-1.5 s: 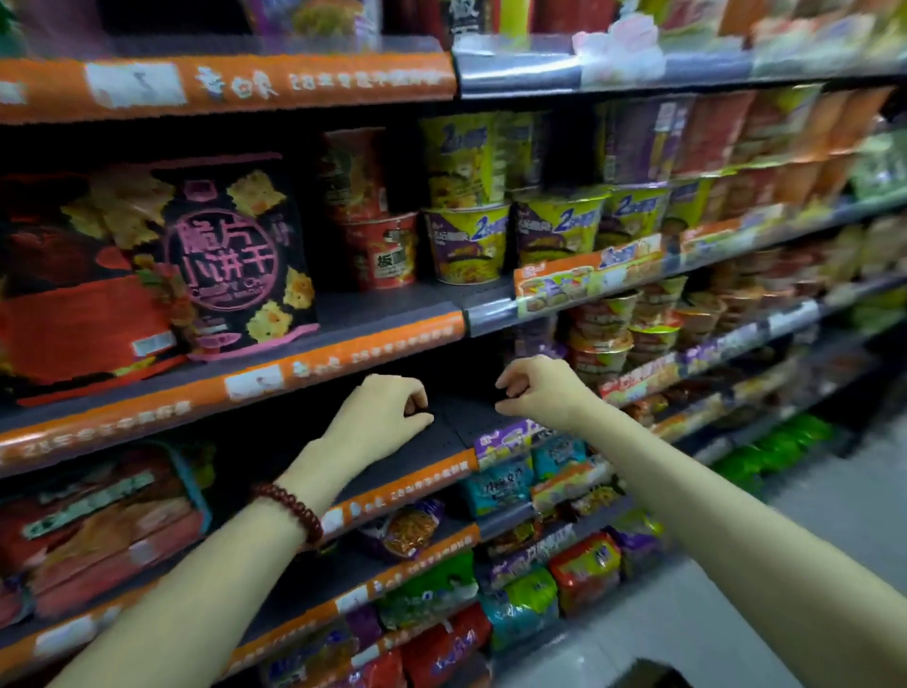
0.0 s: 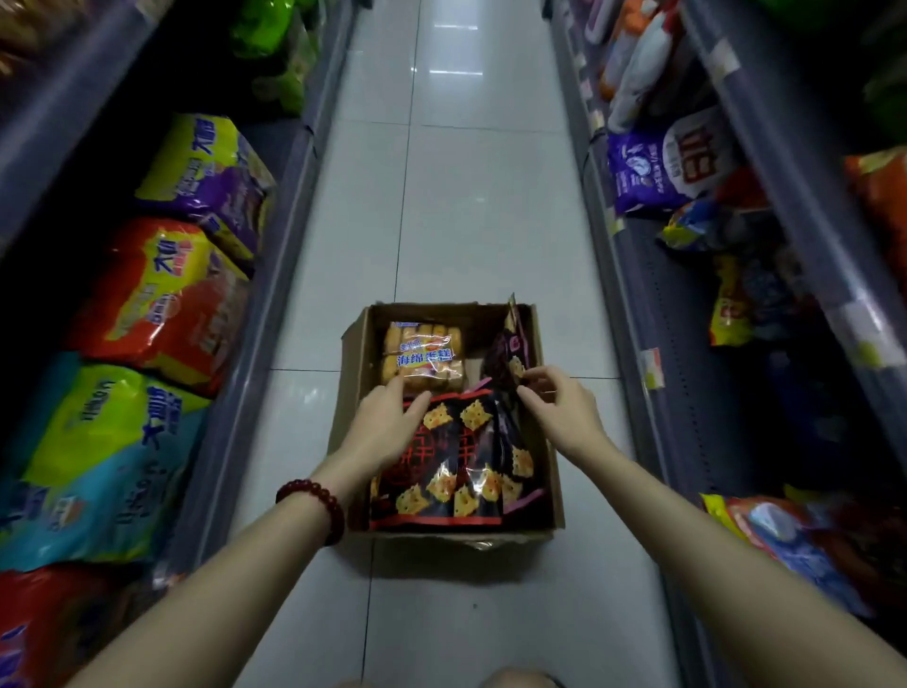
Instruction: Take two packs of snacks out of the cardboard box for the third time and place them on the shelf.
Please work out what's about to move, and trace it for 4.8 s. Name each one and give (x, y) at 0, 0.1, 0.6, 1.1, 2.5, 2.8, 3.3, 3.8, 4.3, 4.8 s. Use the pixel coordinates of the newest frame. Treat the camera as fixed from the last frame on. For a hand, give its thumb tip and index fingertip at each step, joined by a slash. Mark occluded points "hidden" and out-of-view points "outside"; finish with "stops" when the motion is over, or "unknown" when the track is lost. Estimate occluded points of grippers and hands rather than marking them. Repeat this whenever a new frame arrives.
red and black biscuit bag: (418, 465) (418, 465) (418, 465) (420, 462) (437, 467) (433, 445) (296, 318) hidden hidden hidden
pink and black biscuit bag: (519, 465) (519, 465) (519, 465) (519, 465) (510, 443) (513, 408) (520, 268) hidden hidden hidden
left hand: (429, 387)/(416, 381) (429, 394)/(417, 388) (409, 427)/(391, 406) (410, 435)/(398, 414) (433, 447)/(414, 432) (428, 422)/(401, 404) (292, 287)/(235, 270) unknown
right hand: (519, 386)/(524, 375) (511, 395)/(515, 383) (497, 406)/(505, 386) (507, 418)/(502, 411) (521, 418)/(521, 394) (535, 384)/(527, 368) (594, 185)/(562, 177) unknown

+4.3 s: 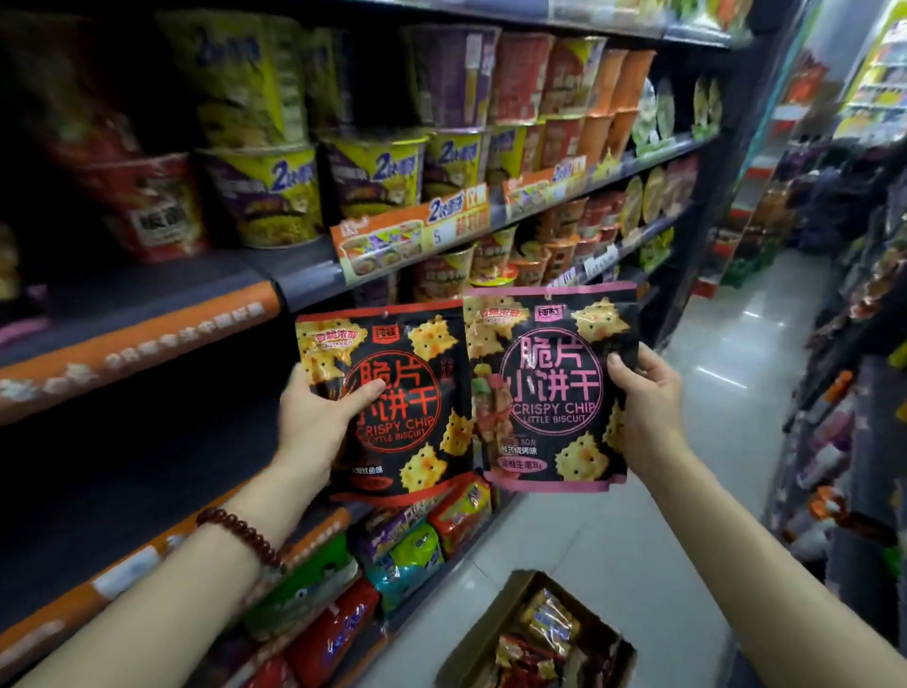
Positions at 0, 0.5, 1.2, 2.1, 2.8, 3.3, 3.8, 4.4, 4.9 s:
red and black biscuit bag: (390, 403) (18, 427) hidden outside outside outside outside outside outside
pink and black biscuit bag: (550, 387) (285, 348) outside outside outside outside outside outside outside
left hand: (384, 380)/(345, 363) (26, 381)/outside unknown
right hand: (604, 357)/(594, 342) (366, 290)/(347, 273) outside outside outside outside outside outside (137, 366)/(156, 348)

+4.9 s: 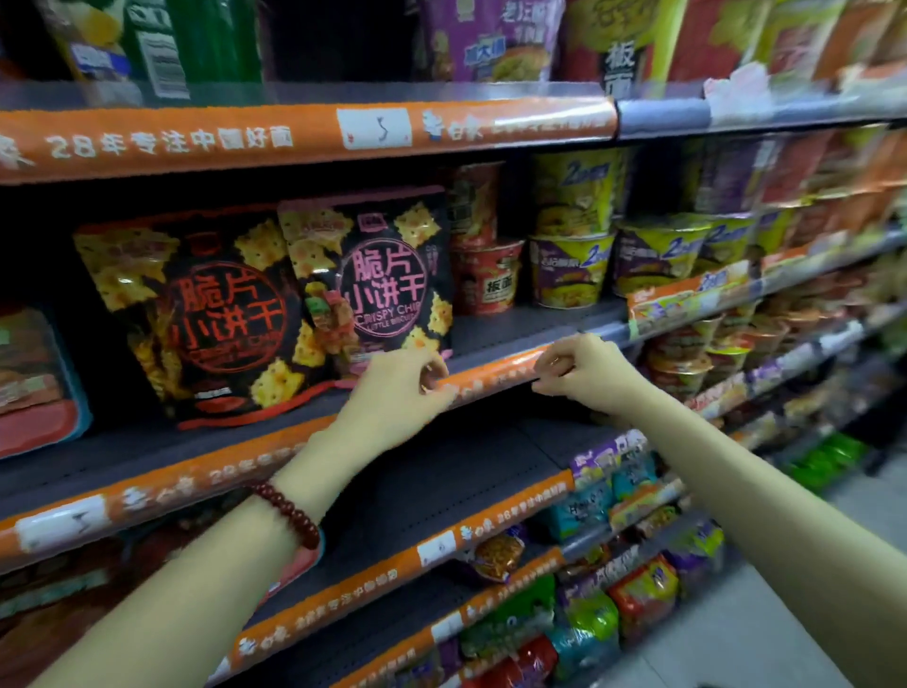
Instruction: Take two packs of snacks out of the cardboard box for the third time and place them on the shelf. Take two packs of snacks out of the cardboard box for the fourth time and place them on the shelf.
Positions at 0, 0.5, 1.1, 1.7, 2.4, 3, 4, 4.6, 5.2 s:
red and black biscuit bag: hidden outside outside outside outside outside outside (754, 572) (720, 409)
pink and black biscuit bag: hidden outside outside outside outside outside outside (853, 628) (818, 410)
left hand: (456, 386)/(444, 378) (702, 479)/(689, 472) (816, 610)/(806, 606) outside outside outside outside (709, 532)/(718, 553) (649, 374)/(656, 391)
right hand: (534, 387)/(539, 376) (790, 528)/(797, 531) outside outside outside outside outside (891, 612)/(875, 638) (879, 369)/(851, 388)

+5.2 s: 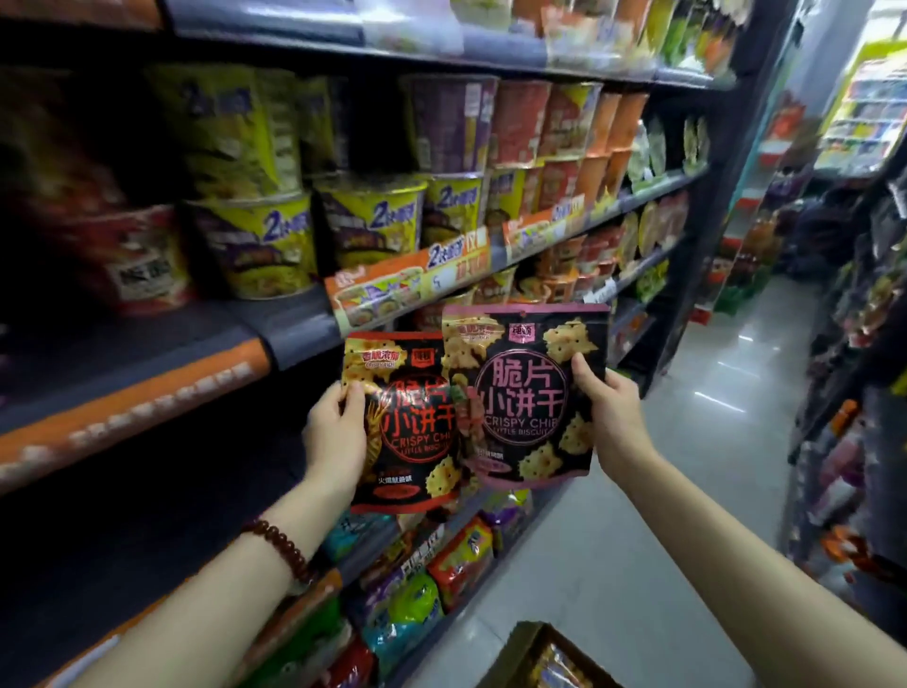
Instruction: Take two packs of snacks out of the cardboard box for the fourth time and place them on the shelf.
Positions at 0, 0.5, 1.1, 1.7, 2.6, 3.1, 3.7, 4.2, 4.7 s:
red and black biscuit bag: (407, 421) (42, 425) hidden hidden outside outside outside outside outside
pink and black biscuit bag: (524, 394) (301, 329) outside outside outside outside outside outside outside
left hand: (353, 376)/(370, 394) outside unknown
right hand: (565, 348)/(552, 365) (346, 256)/(337, 283) outside outside outside outside outside outside outside

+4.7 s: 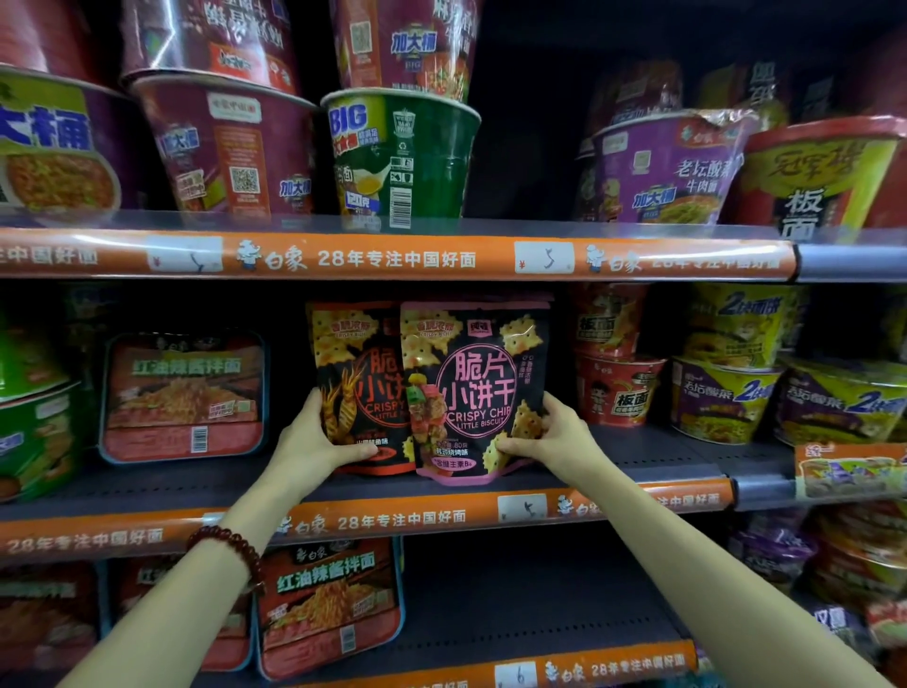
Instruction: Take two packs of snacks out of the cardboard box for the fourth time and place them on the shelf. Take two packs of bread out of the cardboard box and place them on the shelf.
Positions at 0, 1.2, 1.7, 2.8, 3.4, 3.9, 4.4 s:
left hand: (382, 446)/(333, 383) (451, 465)/(437, 454) (806, 653)/(774, 631) outside outside outside outside
right hand: (495, 445)/(510, 402) (571, 482)/(576, 451) outside/(899, 675) outside outside outside outside

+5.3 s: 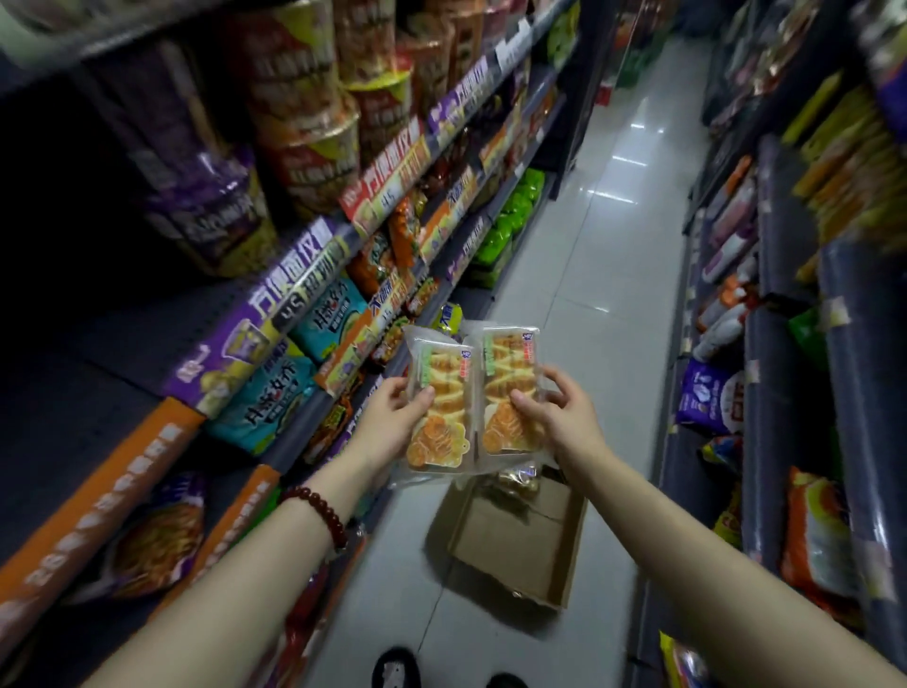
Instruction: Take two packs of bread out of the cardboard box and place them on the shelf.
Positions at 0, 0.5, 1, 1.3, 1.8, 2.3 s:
small clear bread pack: (438, 406) (254, 420) outside outside outside (11, 391)
small clear bread pack: (509, 393) (363, 347) (96, 363) (65, 357) (80, 307) (110, 317)
left hand: (436, 390)/(427, 386) (246, 404)/(238, 388) outside outside (31, 422)/outside (81, 413)/outside
right hand: (510, 393)/(523, 369) (363, 344)/(365, 303) (103, 366)/(112, 333) (103, 389)/(80, 339) (122, 332)/(78, 274) (136, 337)/(129, 291)

